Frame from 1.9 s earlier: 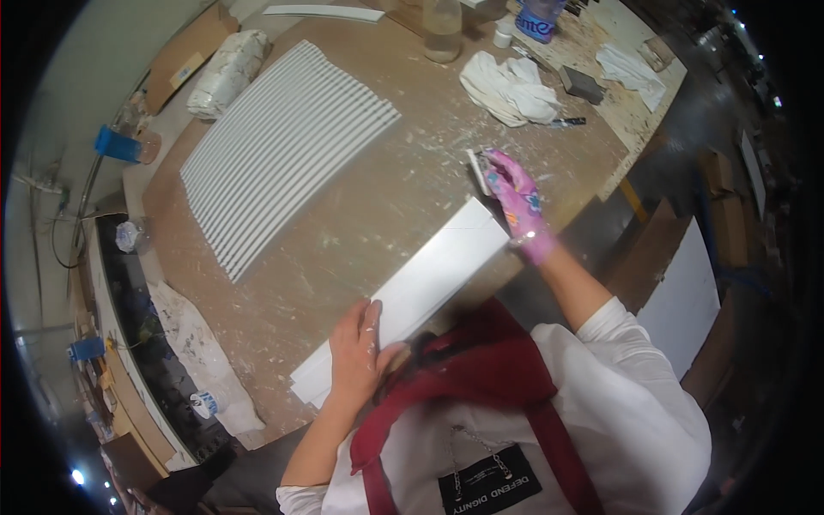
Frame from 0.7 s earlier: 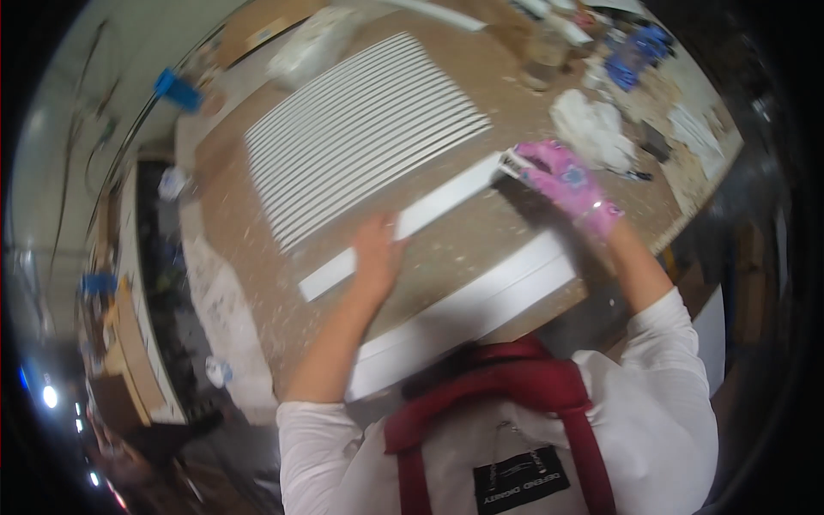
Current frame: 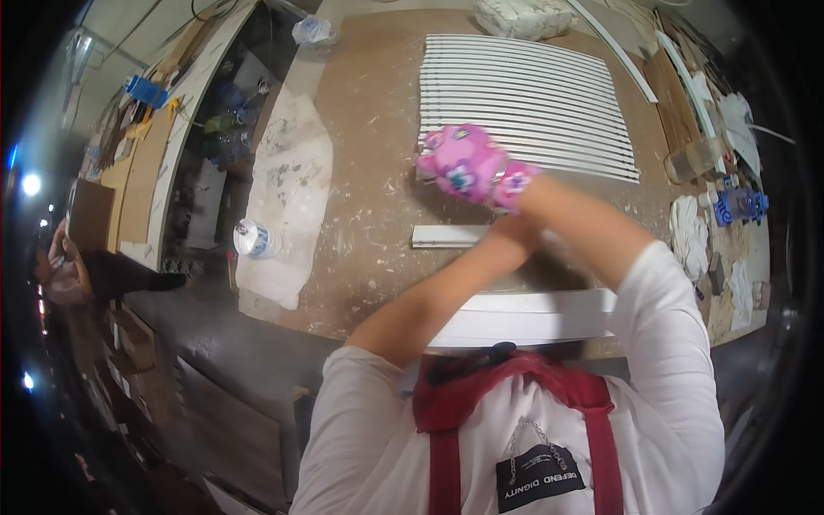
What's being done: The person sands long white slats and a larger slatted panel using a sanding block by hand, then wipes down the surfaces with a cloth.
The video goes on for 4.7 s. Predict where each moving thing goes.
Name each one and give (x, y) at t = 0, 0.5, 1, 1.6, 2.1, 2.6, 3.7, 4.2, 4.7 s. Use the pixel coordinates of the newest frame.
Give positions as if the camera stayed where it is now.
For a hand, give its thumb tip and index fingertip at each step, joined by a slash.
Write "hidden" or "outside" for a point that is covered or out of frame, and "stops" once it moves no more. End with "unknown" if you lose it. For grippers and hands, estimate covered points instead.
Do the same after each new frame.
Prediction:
sanding block: (425, 161) (402, 209) (606, 146) (637, 244) (643, 215) (631, 216) (655, 283) (661, 281) (659, 271)
long white slat: (489, 236) (546, 207) (533, 212) (533, 208) (534, 207) (529, 208) (548, 296) (539, 296) (538, 305)
long white slat: hidden hidden hidden hidden hidden hidden hidden (574, 167) (558, 189)
left hand: (545, 233)/(547, 221) (542, 216)/(545, 195) (528, 224)/(531, 200) (522, 222)/(528, 196) (520, 222)/(527, 197) (517, 224)/(523, 197) (514, 346)/(542, 292) (522, 325)/(542, 270) (518, 220)/(533, 179)
right hand: (444, 178)/(439, 170) (425, 214)/(411, 200) (612, 163)/(609, 141) (641, 249)/(646, 233) (644, 225)/(647, 209) (637, 227)/(638, 219) (661, 293)/(665, 280) (670, 290)/(669, 276) (666, 274)/(665, 262)

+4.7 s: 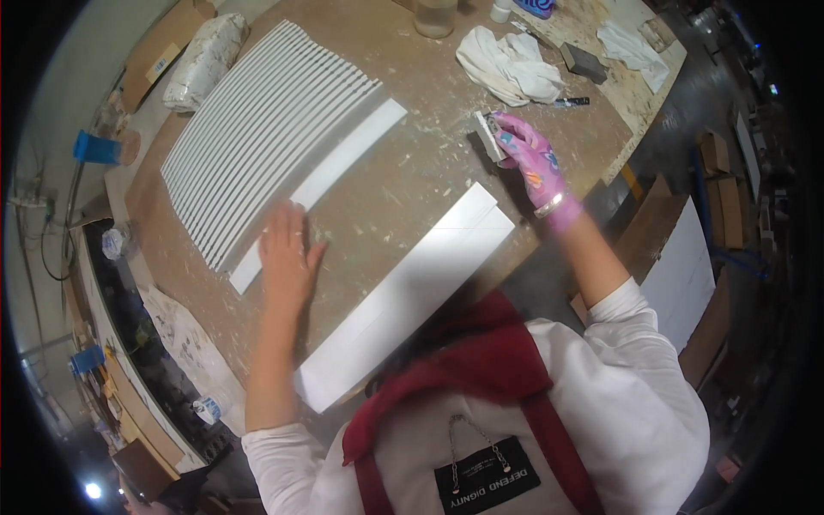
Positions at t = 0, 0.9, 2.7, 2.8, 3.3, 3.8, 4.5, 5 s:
sanding block: (488, 136) (334, 163) (231, 235) (287, 140) (416, 117) (487, 121) (450, 175) (450, 171)
long white slat: (310, 192) (333, 224) (331, 207) (326, 210) (321, 210) (329, 226) (380, 299) (375, 292)
left hand: (319, 241)/(292, 204) (344, 226)/(330, 205) (333, 209)/(318, 194) (337, 214)/(320, 196) (323, 227)/(307, 207) (335, 255)/(312, 229) (424, 327)/(397, 298) (421, 320)/(394, 298)
right hand: (495, 133)/(490, 118) (352, 171)/(334, 150) (238, 239)/(235, 232) (301, 148)/(284, 129) (433, 121)/(424, 102) (511, 121)/(497, 99) (462, 180)/(456, 145) (456, 178)/(448, 143)

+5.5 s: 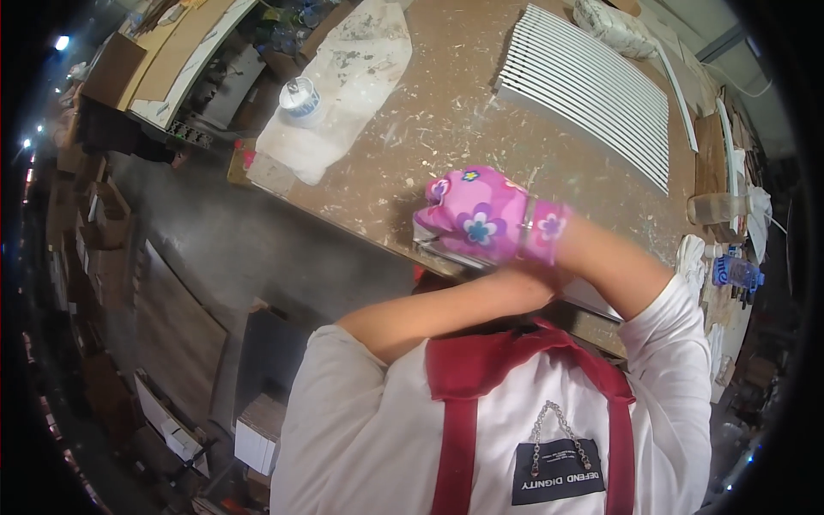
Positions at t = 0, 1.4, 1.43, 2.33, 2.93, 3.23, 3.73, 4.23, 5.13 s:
sanding block: (430, 236) (670, 246) (667, 240) (575, 136) (527, 85) (485, 101) (559, 118) (642, 225) (617, 192)
long white slat: (566, 286) (544, 260) stops
long white slat: (592, 139) (614, 164) (613, 164) (589, 180) (569, 174) (565, 174) (567, 177) (584, 182) (568, 172)
left hand: (561, 298)/(576, 271) (564, 185)/(582, 156) (567, 177)/(582, 151) (561, 189)/(570, 172) (574, 173)/(570, 170) (571, 197)/(573, 180) (566, 200)/(572, 183) (551, 199)/(563, 177) (367, 65)/(359, 66)
right hand: (449, 237)/(445, 217) (677, 256)/(675, 247) (674, 248)/(673, 238) (578, 153)/(573, 132) (538, 93)/(531, 76) (496, 111)/(486, 95) (578, 136)/(572, 113) (649, 239)/(649, 232) (630, 194)/(624, 183)

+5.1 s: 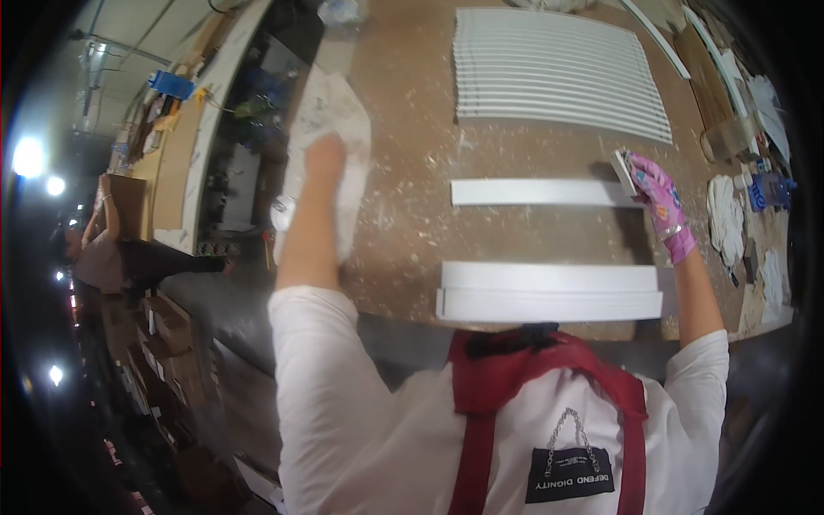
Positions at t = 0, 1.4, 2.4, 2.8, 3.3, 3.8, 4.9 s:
sanding block: (624, 174) (601, 227) (602, 228) (600, 229) (599, 229) (602, 227) (706, 255)
thin applicator stick: hidden (269, 209) (282, 208) (270, 211) (419, 293) (427, 292) hidden
left hand: (340, 142)/(334, 145) (259, 204)/(258, 204) (276, 206)/(274, 204) (259, 214)/(261, 214) (406, 284)/(404, 284) (418, 284)/(415, 283) (396, 137)/(389, 129)
right hand: (638, 173)/(629, 160) (620, 231)/(609, 210) (619, 231)/(609, 211) (615, 236)/(606, 213) (614, 234)/(606, 212) (616, 233)/(607, 210) (696, 284)/(711, 254)

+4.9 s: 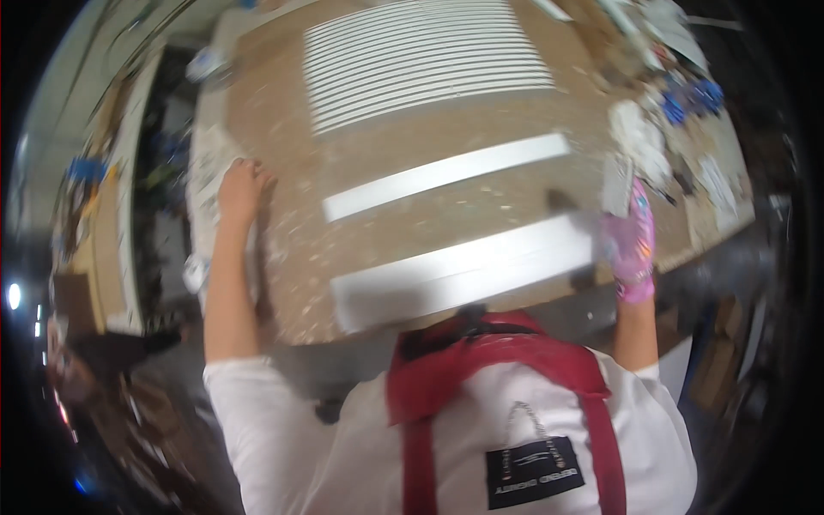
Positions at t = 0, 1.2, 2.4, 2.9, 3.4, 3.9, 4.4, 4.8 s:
sanding block: (617, 184) (629, 201) (631, 201) (625, 202) stops
long white slat: (447, 171) (474, 223) (426, 176) stops
thin applicator stick: hidden hidden hidden (579, 178) (590, 204) (588, 206) (591, 206) (361, 122)
left hand: (272, 173)/(265, 168) (439, 249)/(444, 214) (228, 210)/(223, 210) (574, 162)/(569, 158) (590, 184)/(586, 181) (588, 188)/(584, 184) (590, 186)/(586, 181) (352, 99)/(350, 99)
right hand: (614, 218)/(623, 182) (642, 214)/(636, 195) (641, 216)/(634, 198) (638, 214)/(632, 201) stops

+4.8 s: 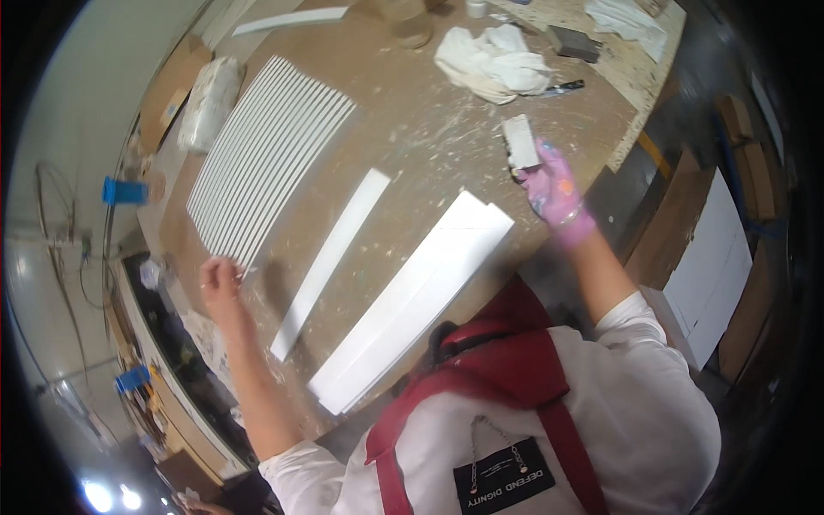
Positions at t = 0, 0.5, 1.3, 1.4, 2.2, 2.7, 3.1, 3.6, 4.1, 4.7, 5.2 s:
sanding block: (520, 142) (536, 130) (525, 142) (523, 142) (479, 131) (384, 115) (384, 140) (269, 310) (245, 281) (265, 319) (262, 303)
long white slat: (328, 260) (328, 260) (362, 270) (373, 286) (415, 291) stops
long white slat: hidden hidden hidden (289, 195) (297, 200) (323, 214) (330, 233) (342, 242) (339, 234) (332, 232) (336, 227)
left hand: (226, 263)/(226, 262) (234, 353)/(228, 350) (337, 330)/(320, 303) (347, 339)/(332, 314) (320, 232)/(287, 206) (322, 241)/(306, 222) (337, 245)/(320, 230) (344, 223)/(339, 205) (343, 226)/(337, 214) (329, 226)/(323, 216) (336, 218)/(327, 207)
right hand: (541, 144)/(526, 136) (553, 133)/(535, 129) (544, 142)/(526, 135) (543, 142)/(524, 135) (496, 127)/(486, 115) (389, 113)/(388, 100) (393, 143)/(387, 128) (277, 298)/(270, 299) (262, 280)/(253, 271) (271, 310)/(258, 311) (266, 295)/(264, 293)

